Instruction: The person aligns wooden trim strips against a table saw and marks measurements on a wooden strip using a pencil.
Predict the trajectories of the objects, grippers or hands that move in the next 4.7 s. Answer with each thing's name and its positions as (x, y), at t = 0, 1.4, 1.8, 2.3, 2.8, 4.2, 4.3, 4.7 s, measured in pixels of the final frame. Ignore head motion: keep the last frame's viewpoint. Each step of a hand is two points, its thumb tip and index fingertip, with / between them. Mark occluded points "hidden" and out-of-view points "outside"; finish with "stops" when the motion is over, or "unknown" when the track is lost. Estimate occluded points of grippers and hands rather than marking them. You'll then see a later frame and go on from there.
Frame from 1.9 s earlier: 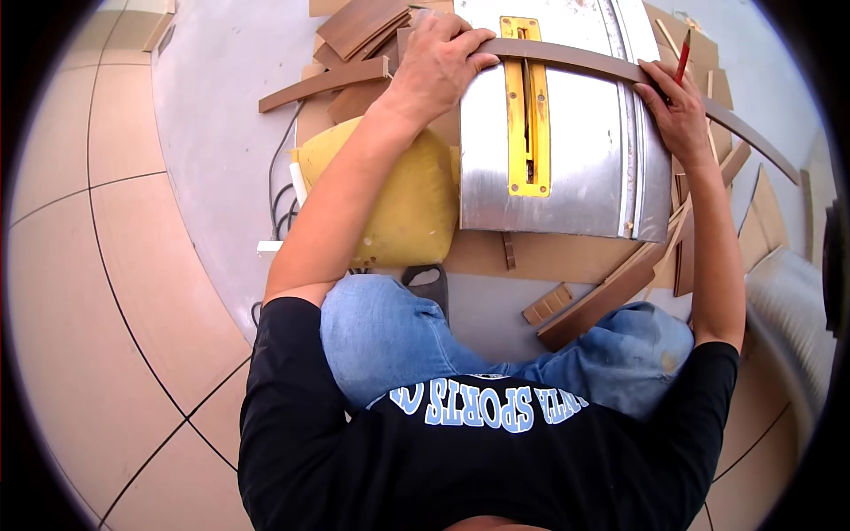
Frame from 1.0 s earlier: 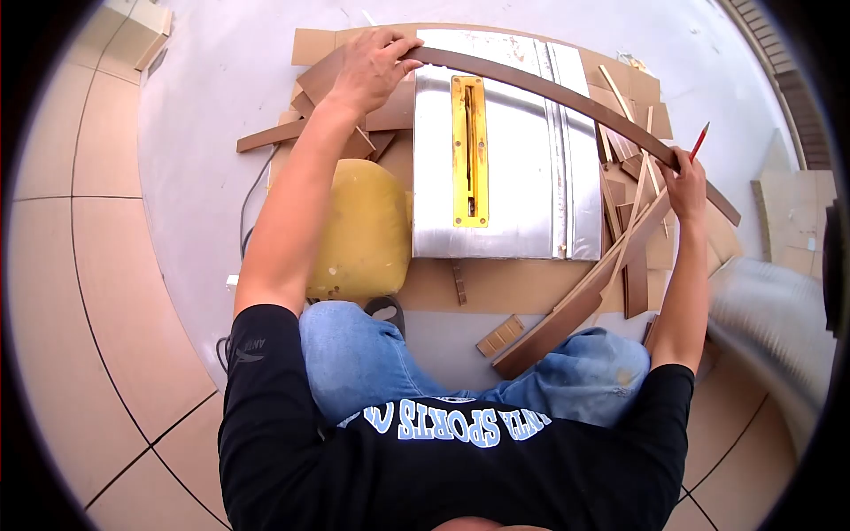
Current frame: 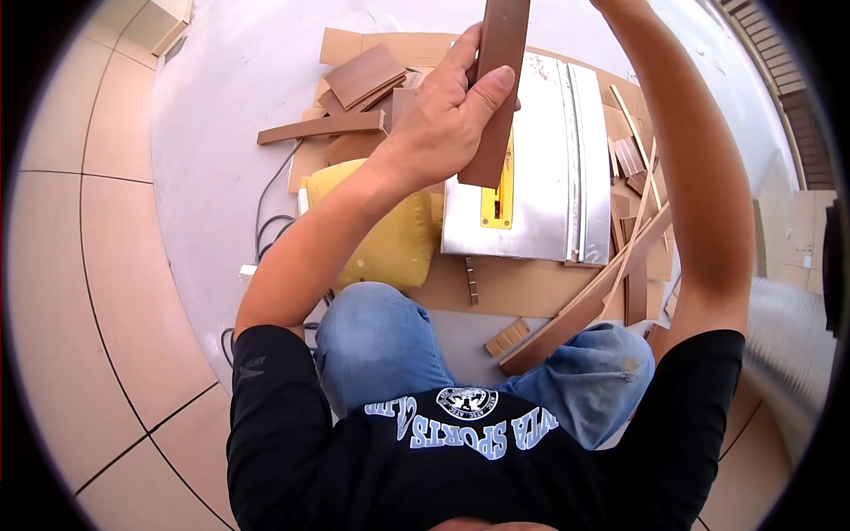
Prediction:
long brown wooden trim strip: (505, 33) (480, 60) (484, 81) (491, 96) (491, 92) (492, 98) stops
left hand: (500, 60)/(489, 20) (485, 77)/(467, 60) (481, 68)/(470, 49) (485, 67)/(473, 52) (483, 70)/(467, 53) (483, 74)/(467, 57) unknown
right hand: outside (594, 152)/(606, 156) stops

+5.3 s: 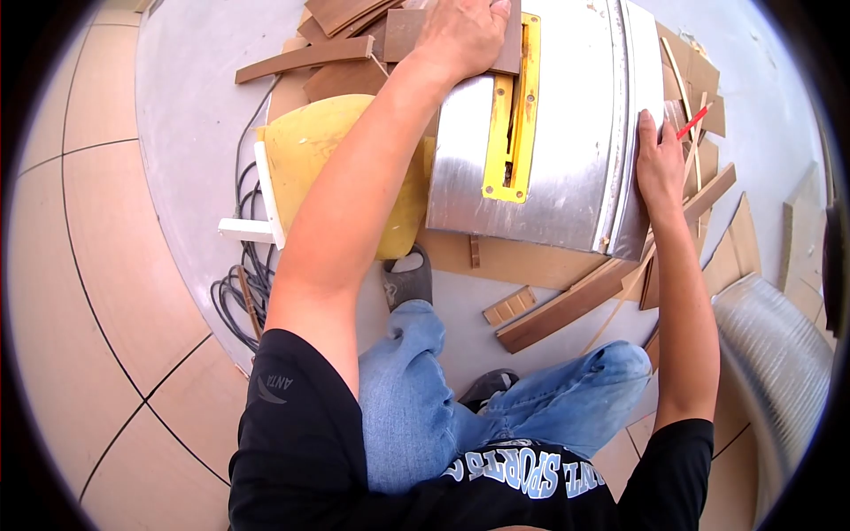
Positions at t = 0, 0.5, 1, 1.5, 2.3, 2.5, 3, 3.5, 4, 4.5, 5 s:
long brown wooden trim strip: (513, 31) (514, 37) (514, 41) (512, 46) (509, 44) (509, 45) (506, 49) (504, 57) (503, 60) (503, 66) (502, 73)

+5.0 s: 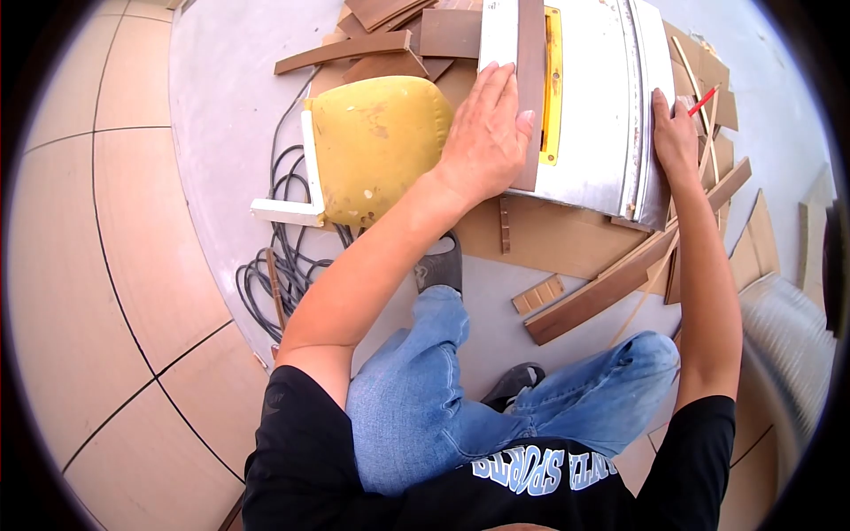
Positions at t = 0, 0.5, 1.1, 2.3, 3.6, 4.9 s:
long brown wooden trim strip: (531, 48) (533, 52) (532, 45) (534, 53) (535, 74) (535, 78)
red pencil: (701, 102) (703, 103) (609, 191) (595, 194) (584, 248) (582, 271)
left hand: (526, 115)/(513, 74) (527, 125)/(514, 84) (527, 127)/(512, 83) (531, 84)/(518, 46) (527, 129)/(518, 83) (530, 97)/(518, 54)
right hand: (657, 89)/(665, 104) (657, 89)/(664, 104) (516, 214)/(551, 172) (505, 207)/(528, 183) (495, 253)/(521, 230) (492, 278)/(518, 255)

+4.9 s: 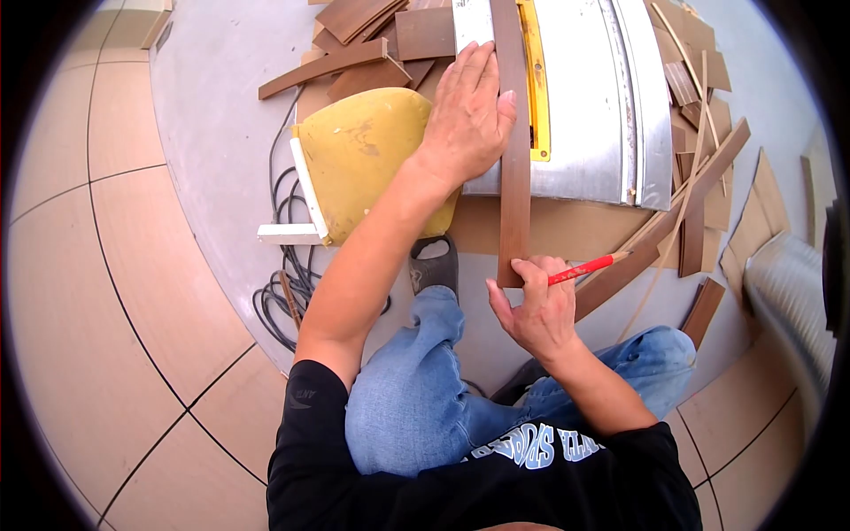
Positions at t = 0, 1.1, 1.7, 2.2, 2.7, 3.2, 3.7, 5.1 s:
long brown wooden trim strip: (513, 77) (512, 73) (511, 73) (514, 85) (515, 95) (515, 107) (515, 115) (519, 135)
red pencil: (584, 268) (580, 235) (579, 237) (574, 250) (572, 265) (570, 279) (568, 292) (566, 319)
left hand: (510, 97)/(492, 53) (509, 60)/(487, 22) (509, 62)/(489, 23) (510, 76)/(488, 32) (510, 92)/(489, 47) (512, 109)/(491, 62) (512, 126)/(493, 77) (514, 169)/(500, 114)
right hand: (496, 283)/(518, 261) (518, 246)/(523, 222) (519, 249)/(522, 225) (517, 263)/(521, 239) (515, 281)/(520, 255) unknown

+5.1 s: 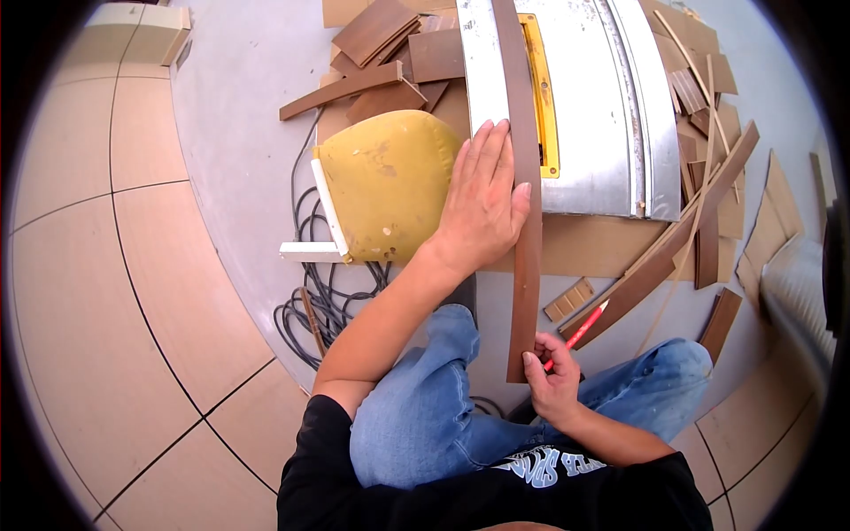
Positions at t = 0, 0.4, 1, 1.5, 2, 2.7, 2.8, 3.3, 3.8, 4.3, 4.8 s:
long brown wooden trim strip: (527, 153) (524, 152) (525, 158) (526, 169) (527, 182) (526, 190) (527, 192) (528, 204) (524, 196) (523, 198) (525, 203)
red pencil: (579, 333) (575, 331) (581, 300) (578, 314) (575, 330) (574, 338) (574, 340) (574, 348) (574, 277) (577, 257) (579, 260)
left hand: (523, 187)/(508, 134) (513, 96)/(496, 55) (516, 100)/(497, 59) (517, 121)/(499, 77) (519, 140)/(501, 93) (520, 107)/(499, 64) (521, 111)/(500, 67) (522, 126)/(502, 79) (521, 122)/(498, 76) (515, 84)/(493, 46) (517, 86)/(495, 47)
right hand: (524, 356)/(530, 336) (520, 356)/(527, 334) (526, 320)/(532, 293) (524, 338)/(528, 313) (522, 352)/(527, 329) (520, 364)/(527, 340) (519, 367)/(527, 343) (521, 376)/(528, 354) (521, 298)/(525, 267) (522, 277)/(526, 250) (525, 280)/(527, 253)

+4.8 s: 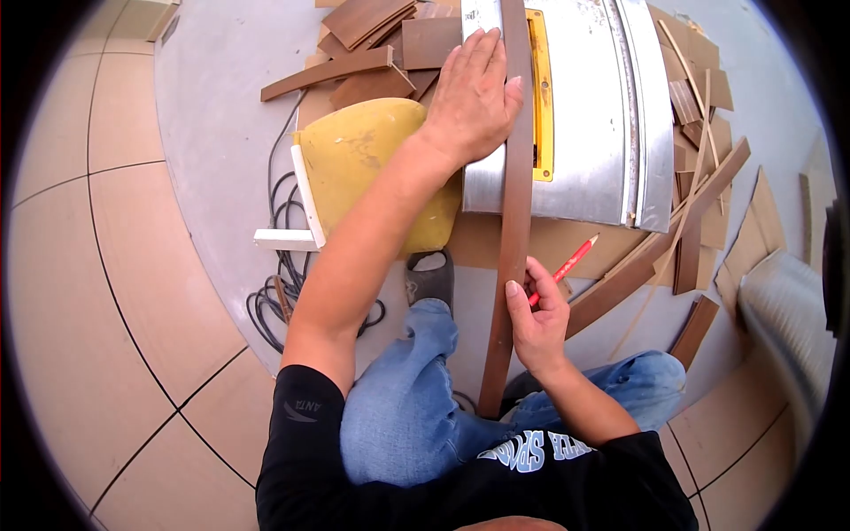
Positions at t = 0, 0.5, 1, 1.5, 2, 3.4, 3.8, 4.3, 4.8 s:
long brown wooden trim strip: (517, 206) (516, 214) (515, 223) (516, 224) (518, 201) (515, 223) (514, 230) (510, 251) (508, 261)
red pencil: (567, 267) (564, 282) (561, 294) (561, 302) (566, 271) (567, 295) (563, 308) (559, 321) (555, 332)
right hand: (511, 284)/(514, 256) (508, 300)/(511, 273) (503, 315)/(510, 283) (506, 319)/(511, 292) (513, 264)/(509, 258) (507, 301)/(505, 287) (505, 315)/(503, 301) (503, 328)/(502, 314) (502, 340)/(503, 325)

